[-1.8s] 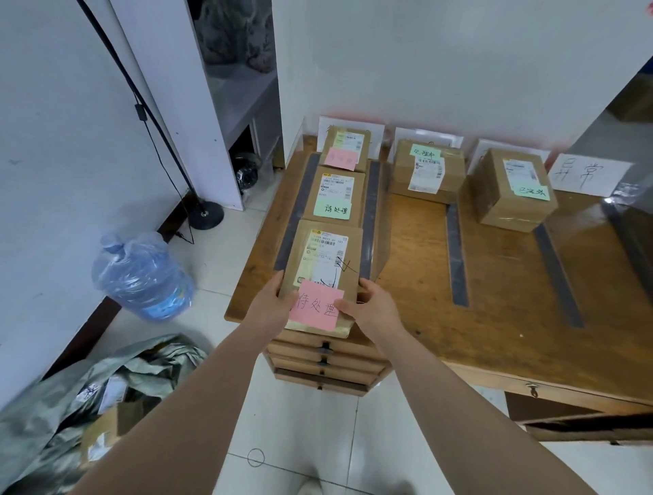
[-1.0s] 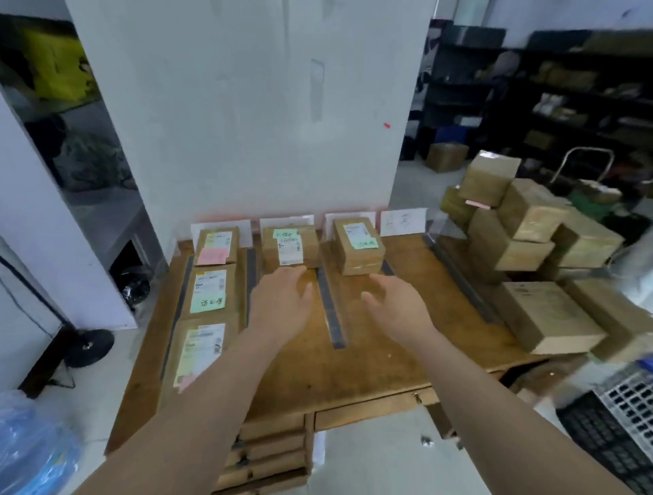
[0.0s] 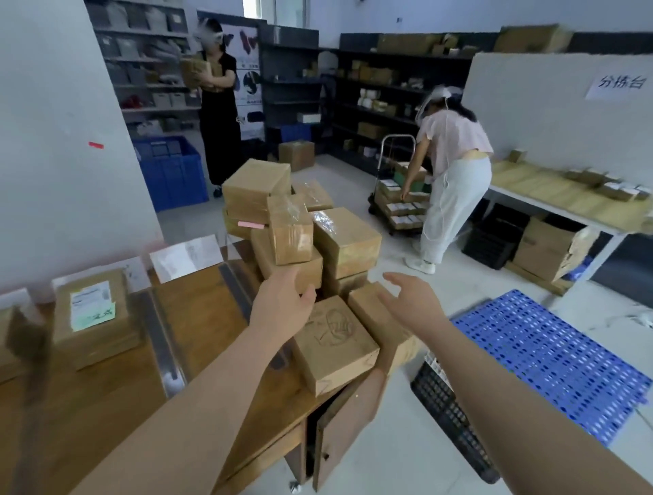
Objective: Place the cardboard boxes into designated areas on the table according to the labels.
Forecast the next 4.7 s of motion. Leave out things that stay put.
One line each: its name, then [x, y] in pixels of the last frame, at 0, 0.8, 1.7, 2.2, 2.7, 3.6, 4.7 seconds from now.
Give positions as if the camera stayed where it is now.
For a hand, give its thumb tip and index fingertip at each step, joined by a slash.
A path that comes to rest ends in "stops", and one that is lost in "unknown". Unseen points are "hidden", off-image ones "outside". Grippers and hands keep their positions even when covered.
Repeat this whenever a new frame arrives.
small taped cardboard box with green note: [291, 228] [288, 215] [293, 199] [222, 241] [80, 284] outside outside
left hand: [312, 282]/[301, 261] [311, 209]/[278, 200] [292, 193]/[298, 199] [216, 231]/[224, 240] [27, 287]/[66, 287] outside outside
right hand: [377, 289]/[381, 279] [340, 215]/[339, 209] [318, 196]/[311, 190] [245, 219]/[236, 211] [91, 261]/[92, 258] outside outside

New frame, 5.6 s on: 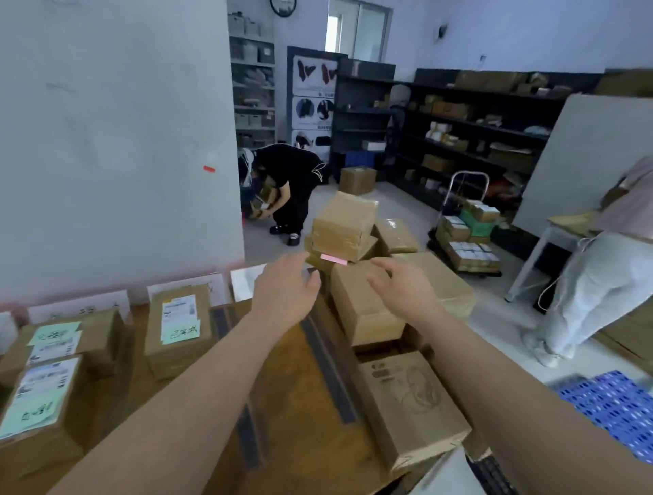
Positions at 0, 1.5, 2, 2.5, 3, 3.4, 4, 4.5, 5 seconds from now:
cardboard box with pink note and white label: [344, 226] [339, 210] [362, 221] [339, 242] [212, 299] [89, 377] outside outside outside
left hand: [316, 267]/[308, 249] [341, 200]/[345, 212] [353, 236]/[362, 236] [338, 237]/[339, 243] [170, 310]/[176, 312] [9, 413]/[53, 404] outside outside outside
right hand: [372, 273]/[370, 262] [407, 217]/[402, 221] [409, 224]/[401, 223] [372, 242]/[366, 234] [242, 294]/[238, 279] [121, 361]/[123, 345] outside outside outside

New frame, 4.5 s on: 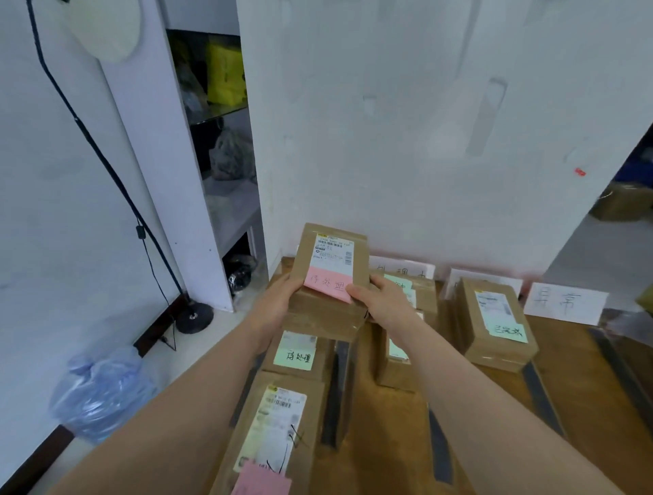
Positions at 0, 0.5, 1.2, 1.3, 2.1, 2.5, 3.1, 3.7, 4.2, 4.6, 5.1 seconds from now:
cardboard box with pink note and white label: [330, 280] [320, 270] stops
left hand: [310, 274]/[319, 278] [296, 261]/[303, 261] [295, 251]/[297, 243] [306, 248]/[309, 238] outside outside outside outside outside outside outside
right hand: [345, 284]/[354, 272] [329, 268]/[339, 259] [338, 265]/[351, 255] [352, 266]/[362, 256] outside outside outside outside outside outside outside

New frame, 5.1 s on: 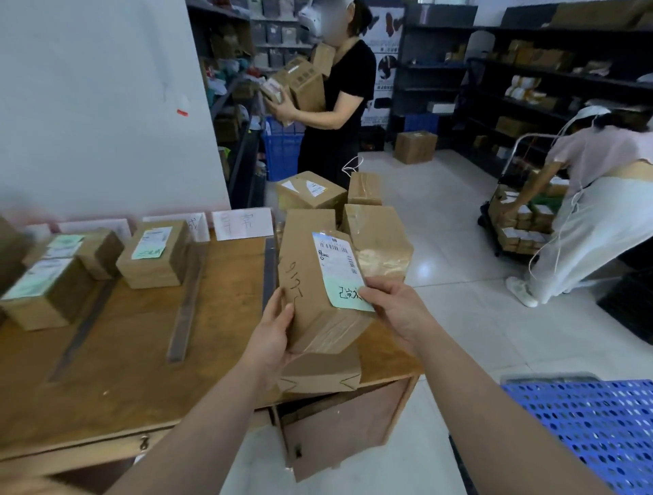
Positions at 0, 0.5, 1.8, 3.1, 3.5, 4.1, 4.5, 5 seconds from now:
cardboard box marked 2616 with green note: [324, 288] [189, 286] outside [128, 297] stops
flat cardboard box with headphone drawing and yellow note: [321, 369] [321, 369] [321, 369] [321, 369] [321, 369] [321, 369] [317, 341] [346, 354]
left hand: [291, 302]/[286, 286] [152, 284]/[171, 284] outside [100, 299]/[99, 292] [107, 242]/[109, 226] [271, 323]/[279, 307] [292, 355]/[288, 357] [345, 353]/[321, 353]
right hand: [358, 293]/[355, 283] [211, 274]/[218, 261] outside [135, 300]/[156, 292] [145, 259]/[166, 244] [316, 318]/[334, 309] [346, 348]/[349, 358] [377, 354]/[383, 356]

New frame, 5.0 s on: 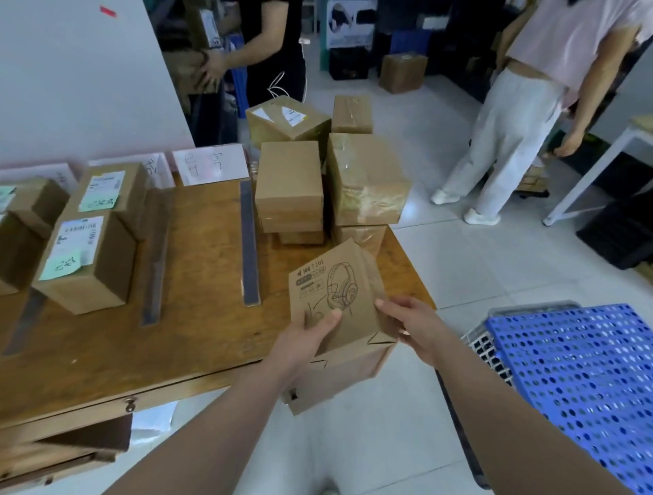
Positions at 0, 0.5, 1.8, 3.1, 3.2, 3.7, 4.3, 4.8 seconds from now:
flat cardboard box with headphone drawing and yellow note: [339, 303] [334, 304] [155, 236] [80, 355] [83, 354] [60, 359] [81, 330] [81, 330]
left hand: [338, 304]/[312, 305] [314, 302]/[315, 305] [70, 245]/[94, 251] [6, 377]/[12, 352] [10, 374]/[15, 350] outside [171, 198]/[174, 173] [323, 153]/[315, 143]
right hand: [373, 302]/[379, 303] [366, 322]/[371, 309] [164, 218]/[196, 224] [79, 364]/[106, 333] [82, 362]/[109, 331] [83, 325]/[105, 297] [254, 213]/[264, 196] [395, 169]/[402, 159]

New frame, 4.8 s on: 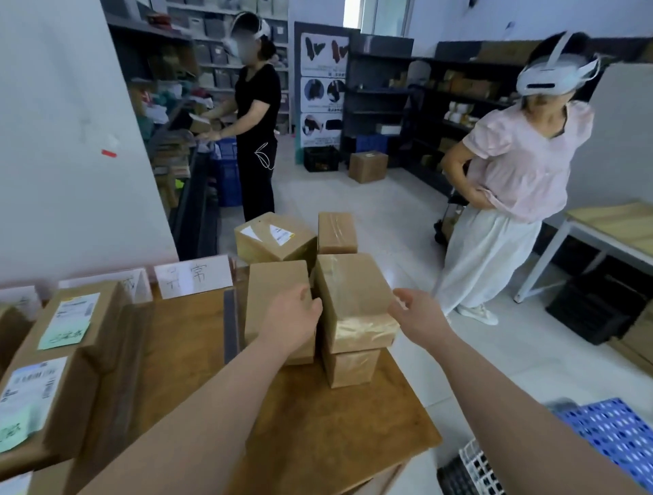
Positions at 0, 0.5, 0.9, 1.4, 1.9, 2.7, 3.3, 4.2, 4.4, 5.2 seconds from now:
yellow-taped cardboard box with green note: [354, 301] [359, 298] [362, 288] [348, 286] [315, 302] [221, 320] [136, 304] [26, 278] [32, 290] outside
left hand: [318, 296]/[308, 281] [345, 290]/[341, 286] [347, 297]/[323, 275] [336, 293]/[333, 297] [277, 340]/[260, 317] [175, 323]/[191, 324] [90, 301]/[114, 308] outside/[13, 280] outside/[9, 288] [4, 281]/[11, 263]
right hand: [388, 305]/[392, 290] [394, 288]/[389, 297] [392, 273]/[382, 283] [380, 263]/[360, 262] [346, 295]/[331, 283] [249, 294]/[242, 293] [164, 284]/[169, 283] [65, 279]/[69, 263] [67, 290]/[77, 279] [93, 282]/[114, 266]

